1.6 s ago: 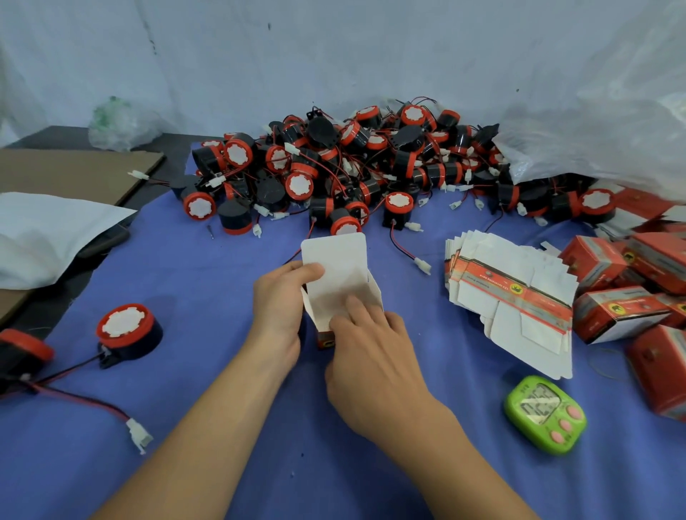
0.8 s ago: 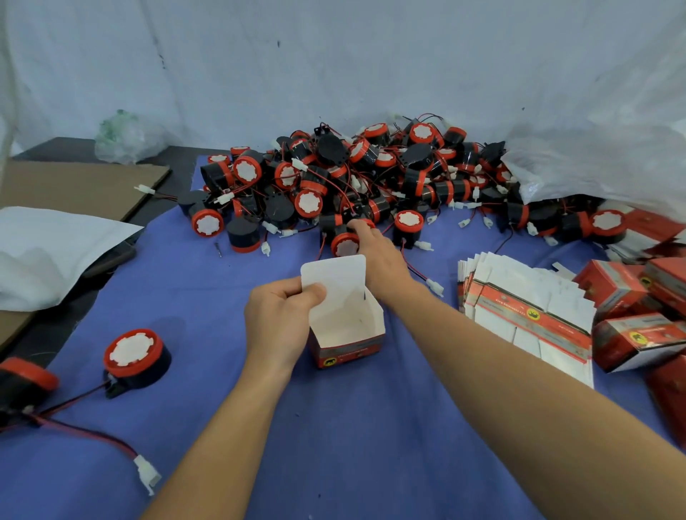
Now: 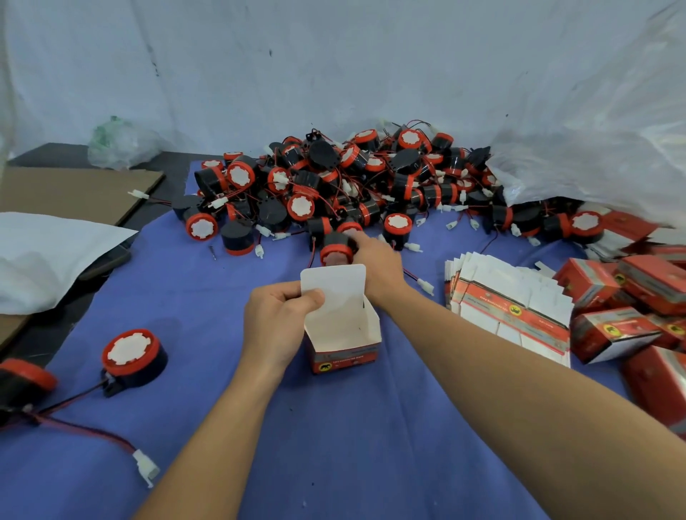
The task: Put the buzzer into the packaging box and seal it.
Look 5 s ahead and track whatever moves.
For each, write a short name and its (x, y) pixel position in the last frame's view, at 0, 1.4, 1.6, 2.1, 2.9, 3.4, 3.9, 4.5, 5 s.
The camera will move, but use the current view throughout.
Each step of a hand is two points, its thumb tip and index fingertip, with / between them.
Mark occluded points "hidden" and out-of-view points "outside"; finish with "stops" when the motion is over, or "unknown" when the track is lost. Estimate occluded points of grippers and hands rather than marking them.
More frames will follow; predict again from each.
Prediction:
red cardboard packaging box: (343, 337) (365, 344) (363, 342) (369, 349) (380, 345) (382, 348) (378, 353) (391, 355) (400, 345)
red and black wired buzzer: (337, 250) (366, 341) (366, 339) (366, 346) (371, 342) (372, 344) (375, 348) (388, 352) (391, 351)
left hand: (320, 292)/(331, 285) (348, 290)/(351, 313) (347, 289)/(351, 312) (352, 293)/(356, 316) (358, 345)/(373, 325) (350, 346)/(372, 324) (350, 348)/(383, 335) (375, 322)/(378, 272) (393, 339)/(401, 345)
right hand: (349, 256)/(345, 232) (377, 326)/(384, 337) (367, 327)/(373, 325) (369, 326)/(364, 324) (418, 315)/(421, 254) (435, 398)/(391, 390) (401, 303)/(407, 313) (408, 316)/(419, 336) (421, 327)/(414, 344)

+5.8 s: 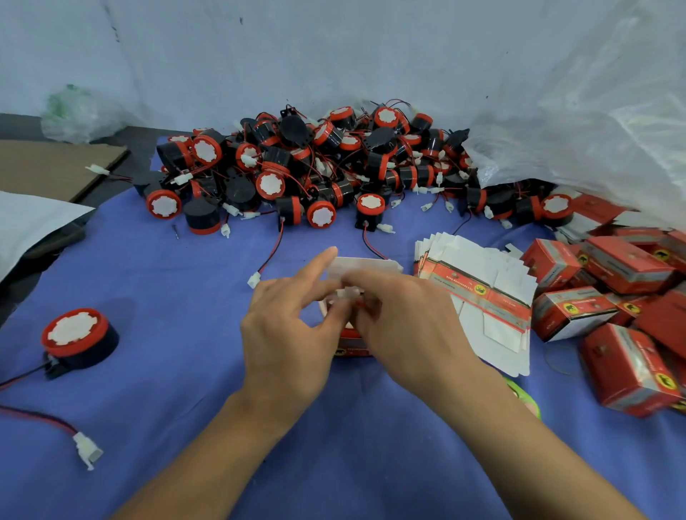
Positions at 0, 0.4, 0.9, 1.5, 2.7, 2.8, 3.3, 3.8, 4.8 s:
red cardboard packaging box: (356, 327) (370, 326) (367, 320) (371, 318) (368, 315) (368, 314) (352, 326) stops
red and black wired buzzer: (349, 325) (355, 322) (358, 316) (361, 313) (357, 310) (358, 309) (350, 327) hidden hidden
left hand: (351, 295)/(331, 244) (360, 313)/(361, 316) (367, 330)/(370, 328) (365, 329)/(370, 329) (363, 324)/(371, 322) (360, 325)/(370, 320) (350, 312)/(358, 296) (334, 319)/(352, 310) (343, 332)/(356, 311)
right hand: (358, 300)/(336, 293) (378, 262)/(370, 282) (380, 299)/(372, 317) (382, 310)/(390, 318) (420, 303)/(401, 276) (394, 308)/(379, 287) (377, 318)/(371, 298) (372, 320)/(360, 303) (370, 322)/(364, 300)

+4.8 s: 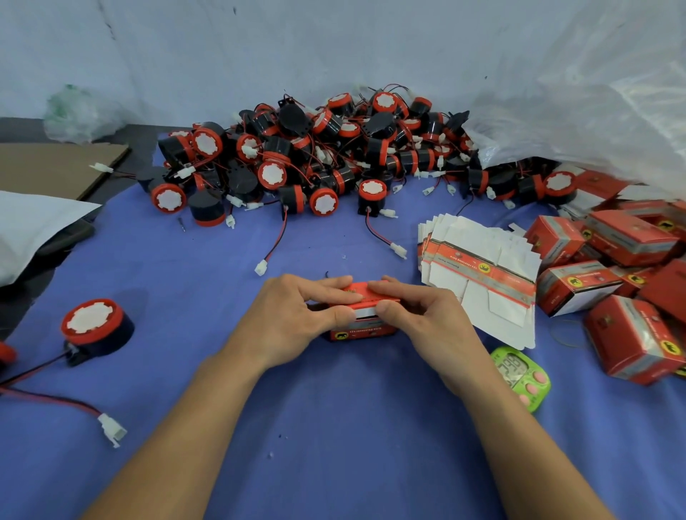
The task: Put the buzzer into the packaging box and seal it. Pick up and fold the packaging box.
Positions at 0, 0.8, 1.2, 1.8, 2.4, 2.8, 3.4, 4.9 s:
red cardboard packaging box: (360, 311) (359, 310) (360, 310) (363, 307) (408, 322) outside (537, 202) (537, 202)
red and white folding packaging box: (483, 276) (483, 276) (483, 276) (483, 276) (483, 276) (483, 276) (457, 276) (364, 263)
left hand: (351, 313)/(363, 291) (350, 318)/(358, 299) (337, 324)/(355, 304) (348, 317)/(348, 268) (375, 270)/(405, 281) (475, 301)/(492, 259) (410, 287)/(450, 263) (330, 218)/(343, 208)
right hand: (377, 302)/(369, 281) (378, 314)/(364, 295) (380, 330)/(365, 298) (381, 323)/(407, 257) (416, 323)/(406, 331) (522, 266)/(535, 230) (495, 267)/(492, 255) (418, 245)/(397, 230)

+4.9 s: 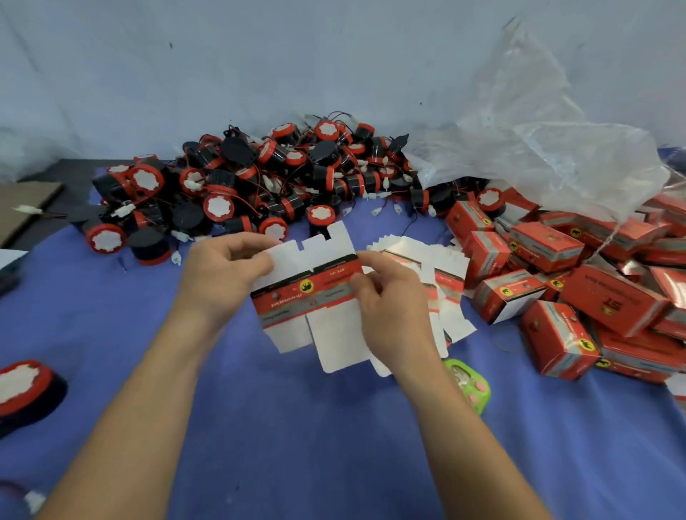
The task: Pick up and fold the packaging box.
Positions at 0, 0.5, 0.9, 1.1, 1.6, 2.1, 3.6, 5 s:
red and white folding packaging box: (309, 295) (296, 294) (304, 302) (267, 279) (274, 288) (291, 294) (303, 325) (308, 323)
left hand: (273, 253)/(283, 242) (238, 267)/(242, 255) (284, 295)/(286, 323) (254, 273)/(268, 299) (250, 300)/(248, 322) (260, 298)/(253, 306) (299, 305)/(293, 272) (299, 324)/(312, 285)
right hand: (359, 272)/(337, 261) (331, 291)/(323, 286) (321, 298)/(329, 263) (281, 318)/(280, 286) (281, 321)/(276, 301) (327, 294)/(316, 308) (338, 280)/(324, 288) (322, 323)/(309, 277)

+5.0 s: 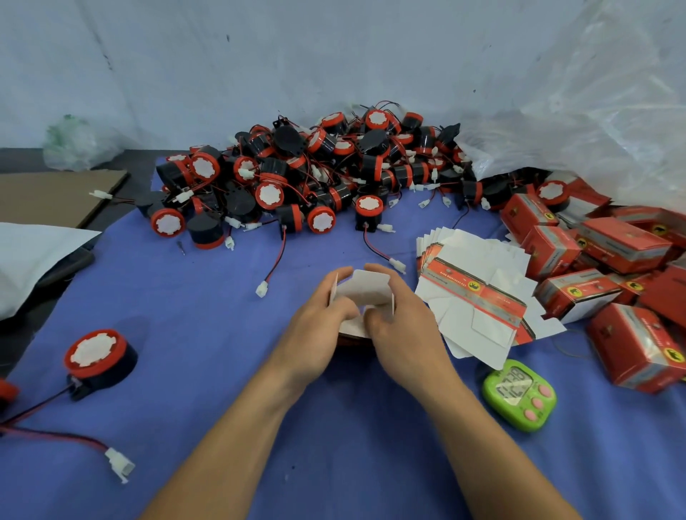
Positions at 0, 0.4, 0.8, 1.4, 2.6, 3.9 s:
red and white folding packaging box: (361, 311) (349, 307) (344, 310) (349, 316) (346, 320) (342, 319)
left hand: (355, 311)/(367, 273) (323, 299)/(346, 289) (323, 281)/(362, 280) (334, 316)/(350, 283) (342, 308)/(355, 279) (329, 285)/(351, 269)
right hand: (374, 312)/(363, 265) (375, 318)/(351, 266) (366, 291)/(348, 295) (364, 305)/(348, 291) (346, 316)/(344, 293) (363, 311)/(350, 293)

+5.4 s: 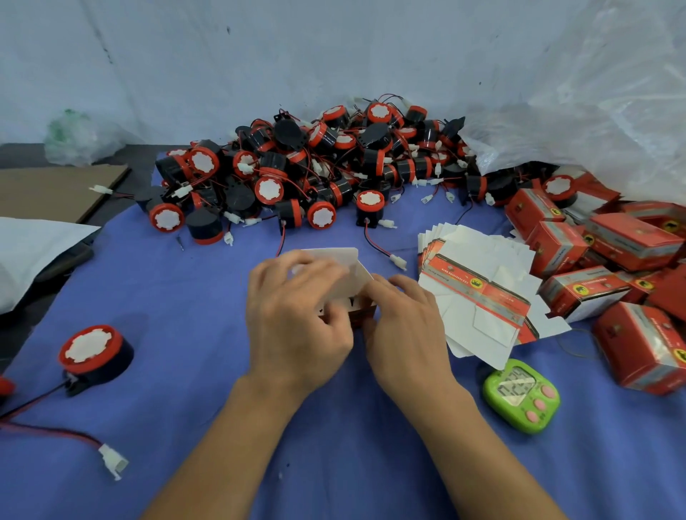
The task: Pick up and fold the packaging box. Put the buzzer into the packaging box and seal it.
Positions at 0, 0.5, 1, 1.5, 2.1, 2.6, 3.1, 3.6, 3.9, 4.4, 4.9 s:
red and white folding packaging box: (345, 297) (341, 306) (330, 309) (328, 313) (333, 319) (337, 310) (353, 312) (313, 302) (305, 299) (303, 296) (322, 334)
red and black wired buzzer: (370, 206) (370, 206) (370, 206) (370, 206) (370, 206) (370, 206) (370, 206) (370, 206) (339, 243) (342, 277) (305, 270)
left hand: (325, 301)/(341, 265) (317, 281)/(309, 302) (311, 273)/(329, 277) (309, 271)/(335, 280) (316, 279)/(324, 299) (323, 265)/(341, 289) (341, 300)/(359, 270) (272, 297)/(285, 262) (262, 295)/(272, 259) (269, 299)/(283, 263) (325, 282)/(333, 270)
right hand: (379, 325)/(364, 309) (367, 330)/(351, 307) (352, 333)/(333, 309) (338, 339)/(330, 314) (351, 342)/(339, 311) (357, 313)/(361, 247) (376, 305)/(359, 305) (374, 262)/(372, 227) (380, 284)/(363, 282) (339, 296)/(357, 242) (309, 307)/(312, 235)

